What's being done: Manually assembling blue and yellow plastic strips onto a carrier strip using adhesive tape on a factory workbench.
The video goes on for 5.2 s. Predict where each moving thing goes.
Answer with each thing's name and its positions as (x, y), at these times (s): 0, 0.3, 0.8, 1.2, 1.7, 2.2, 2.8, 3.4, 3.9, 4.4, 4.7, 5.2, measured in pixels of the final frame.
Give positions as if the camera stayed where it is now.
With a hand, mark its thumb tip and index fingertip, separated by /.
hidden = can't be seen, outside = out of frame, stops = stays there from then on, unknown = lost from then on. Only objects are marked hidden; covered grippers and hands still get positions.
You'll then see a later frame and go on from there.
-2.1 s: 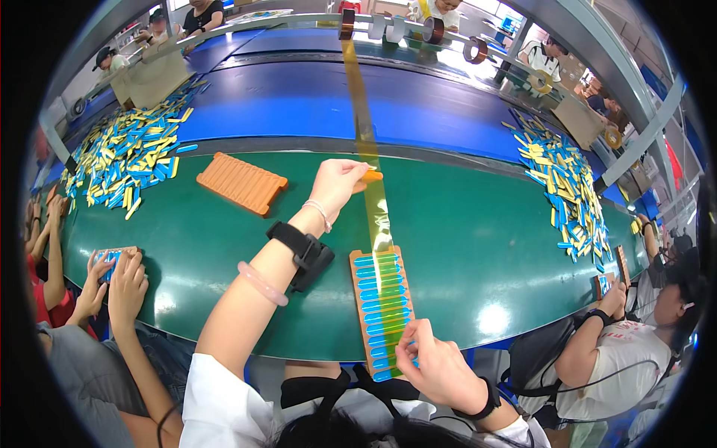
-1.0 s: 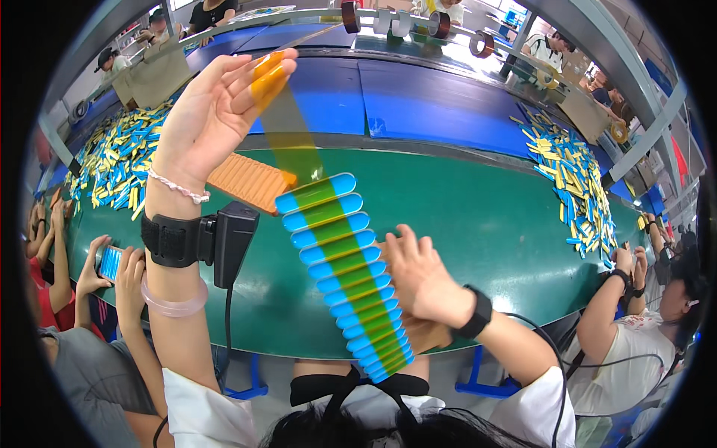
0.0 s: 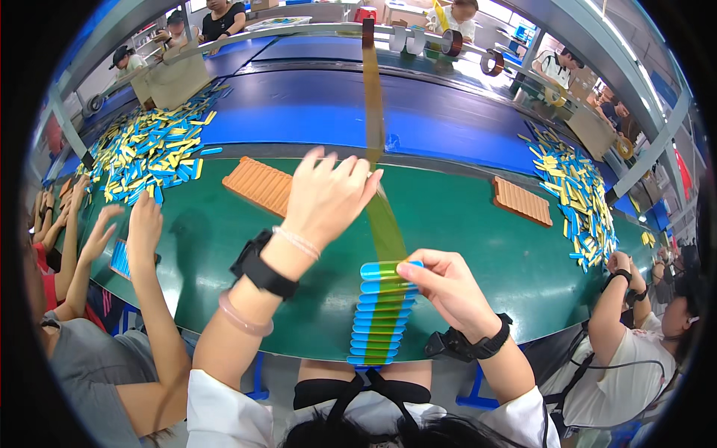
amber tape strip with blue plastic pieces: (383, 308) (398, 311) (402, 372) (405, 364) (394, 297) (403, 296) (406, 294) (411, 353) (416, 358) (403, 363) (401, 373) (406, 364)
orange grooved tray: (123, 259) (123, 259) (123, 259) (123, 259) (123, 259) (123, 259) (123, 259) (123, 259) (123, 259) (306, 272) (379, 312) (406, 293)
left hand: (384, 170)/(371, 162) (402, 273)/(392, 281) (396, 374)/(389, 374) (396, 369)/(394, 360) (386, 355)/(384, 351) (390, 354)/(390, 349) (399, 366)/(396, 358) (400, 355)/(400, 346) (313, 347)/(270, 333) (293, 329)/(284, 305) (371, 374)/(355, 347) (387, 362)/(378, 330)
right hand: (407, 267)/(399, 273) (417, 270)/(408, 274) (410, 373)/(410, 370) (413, 366)/(414, 363) (405, 356)/(407, 352) (412, 357)/(416, 357) (414, 367)/(415, 365) (418, 354)/(425, 355) (422, 356)/(427, 357) (412, 360)/(409, 360) (414, 363)/(420, 353) (420, 354)/(435, 349)

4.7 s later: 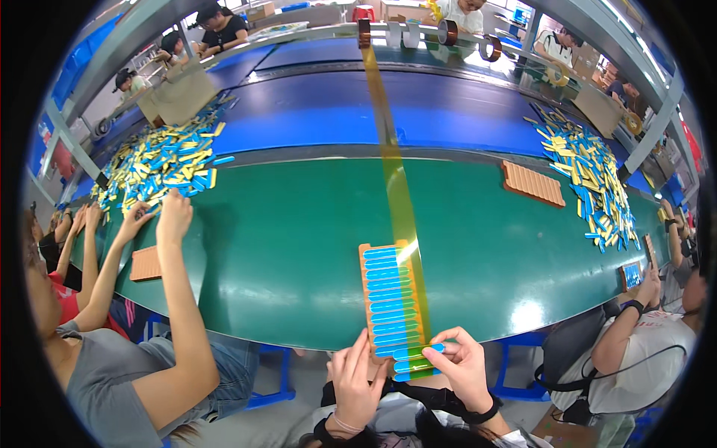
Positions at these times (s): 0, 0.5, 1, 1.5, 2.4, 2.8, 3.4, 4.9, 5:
amber tape strip with blue plastic pieces: (417, 362) (422, 354) (424, 347) (418, 299) (414, 289) (421, 283) (426, 281) (373, 296) (357, 297)
orange grooved tray: (391, 302) (415, 289) (248, 195) stops
left hand: (388, 365)/(371, 339) (404, 353)/(393, 321) (395, 352)/(418, 336) (396, 354)/(414, 334) (385, 151)/(360, 150) (412, 141)/(414, 146) (407, 98)/(419, 106) (352, 236)/(361, 238) (336, 239)/(349, 241)
right hand: (428, 352)/(434, 341) (435, 343)/(450, 337) (437, 340)/(454, 337) (442, 319)/(450, 311) (424, 323)/(437, 311) (425, 315)/(437, 299) (434, 226)/(437, 205) (546, 296)/(559, 262) (550, 310)/(568, 268)

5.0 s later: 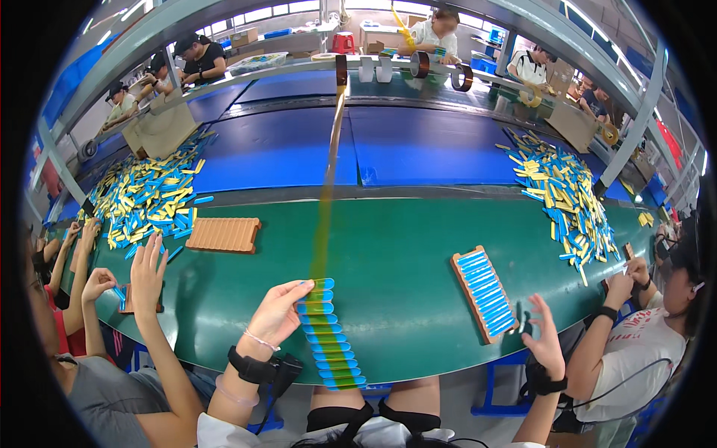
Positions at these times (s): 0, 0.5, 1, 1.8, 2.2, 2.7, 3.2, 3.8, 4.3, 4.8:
amber tape strip with blue plastic pieces: (329, 335) (318, 335) (326, 330) (384, 398) (393, 397) (395, 390) (388, 352) (387, 329) (385, 326) (352, 317)
orange grooved tray: (485, 293) (418, 318) (342, 316) (339, 313) (374, 339) (383, 330) (522, 215) stops
left hand: (308, 282)/(320, 283) (298, 285)/(308, 284) (311, 285)/(315, 285) (338, 366)/(315, 336) (375, 400)/(349, 363) (373, 391)/(356, 351) (366, 390)/(392, 378) (365, 255)/(350, 222) (367, 210)/(367, 213) (297, 161)/(321, 166)
right hand: (523, 334)/(538, 293) (438, 365)/(455, 330) (351, 302)/(356, 285) (384, 398)/(387, 398) (402, 384)/(410, 376) (406, 377)/(421, 370) (421, 374)/(431, 367) (399, 356)/(409, 341) (384, 313)/(397, 287) (397, 265)/(407, 247)

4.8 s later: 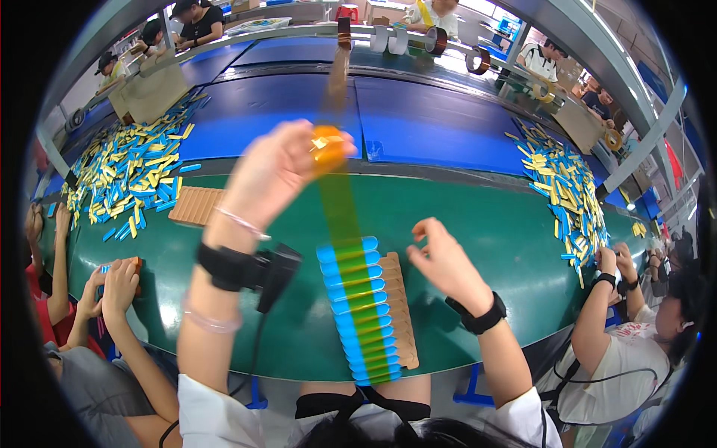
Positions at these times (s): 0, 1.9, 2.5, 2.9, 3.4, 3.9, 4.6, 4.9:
amber tape strip with blue plastic pieces: (361, 312) (371, 323) (360, 330) (360, 330) (360, 330) (360, 330) (361, 327) (367, 336)
left hand: (304, 122)/(333, 131) (319, 259)/(299, 230) (156, 337)/(158, 345) (288, 368)/(289, 371) (284, 383)/(286, 383) (344, 328)/(336, 313) (351, 264)/(357, 270) (363, 282)/(364, 289)
right hand: (407, 250)/(418, 231) (382, 274)/(378, 268) (411, 402)/(404, 401) (422, 391)/(418, 390) (417, 404)/(414, 401) (438, 368)/(433, 365) (369, 264)/(363, 277) (378, 279)/(371, 285)

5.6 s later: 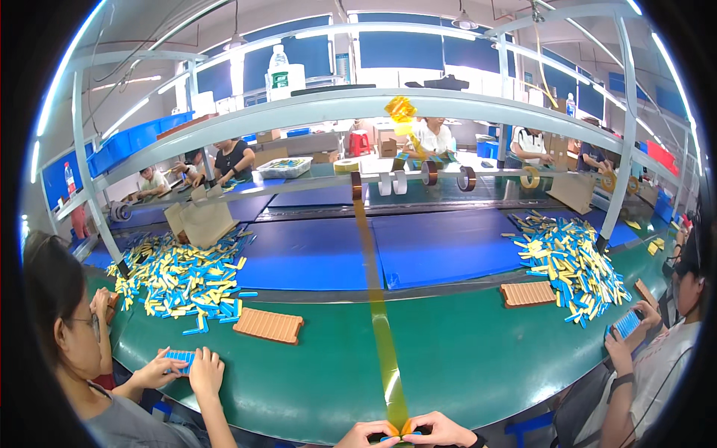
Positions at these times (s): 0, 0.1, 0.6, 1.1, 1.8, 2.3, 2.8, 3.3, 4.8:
amber tape strip with blue plastic pieces: (400, 437) (398, 436) (399, 440) (390, 435) (382, 436) (406, 437) (408, 441) (417, 446) (408, 409)
orange grooved tray: (179, 362) (179, 362) (179, 362) (179, 362) (179, 362) (179, 362) (304, 379) (384, 406) (399, 388)
left hand: (397, 438)/(396, 435) (395, 439)/(395, 435) (399, 438)/(394, 436) (388, 433)/(387, 433) (384, 432)/(381, 432) (364, 441)/(352, 431) (300, 419)/(289, 401) outside/(369, 434) (390, 442)/(406, 425)
right hand: (407, 439)/(409, 438) (406, 439)/(408, 437) (406, 441)/(409, 438) (398, 435)/(404, 433) (398, 435)/(397, 432) (410, 437)/(411, 434) (413, 435)/(410, 435) (427, 434)/(430, 428) (445, 412)/(452, 407)

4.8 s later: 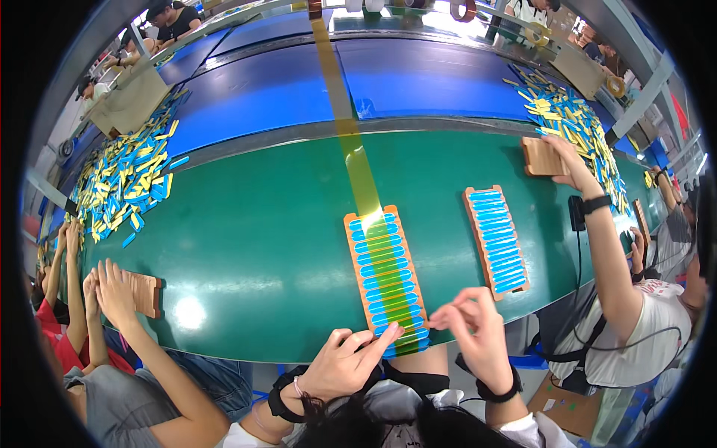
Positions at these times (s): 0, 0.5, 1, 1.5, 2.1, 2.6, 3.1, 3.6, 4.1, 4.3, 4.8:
amber tape strip with blue plastic pieces: (392, 300) (388, 293) (380, 287) (387, 282) (401, 258) (399, 273) (382, 285) (326, 299) (305, 301) (312, 295) (376, 328)
orange grooved tray: (496, 242) (496, 242) (496, 242) (496, 242) (496, 242) (496, 242) (496, 242) (491, 242) (383, 273) (347, 264) (347, 264)
orange grooved tray: (387, 280) (387, 280) (387, 280) (387, 280) (387, 280) (311, 231) (227, 190) stops
left hand: (373, 353)/(392, 329) (371, 354)/(390, 324) (347, 141)/(325, 141) (359, 142)/(357, 148) (334, 116)/(336, 96) (306, 235)/(327, 211) (364, 212)/(376, 208) (301, 227)/(312, 227) (269, 224)/(288, 225) (285, 224)/(292, 227) (376, 319)/(371, 320)
right hand: (444, 314)/(452, 305) (420, 311)/(431, 297) (400, 318)/(412, 302) (373, 232)/(386, 204) (439, 195)/(408, 185) (429, 224)/(406, 211) (401, 266)/(396, 232) (505, 297)/(531, 254) (404, 332)/(429, 303) (379, 308)/(394, 276) (391, 314)/(388, 317)

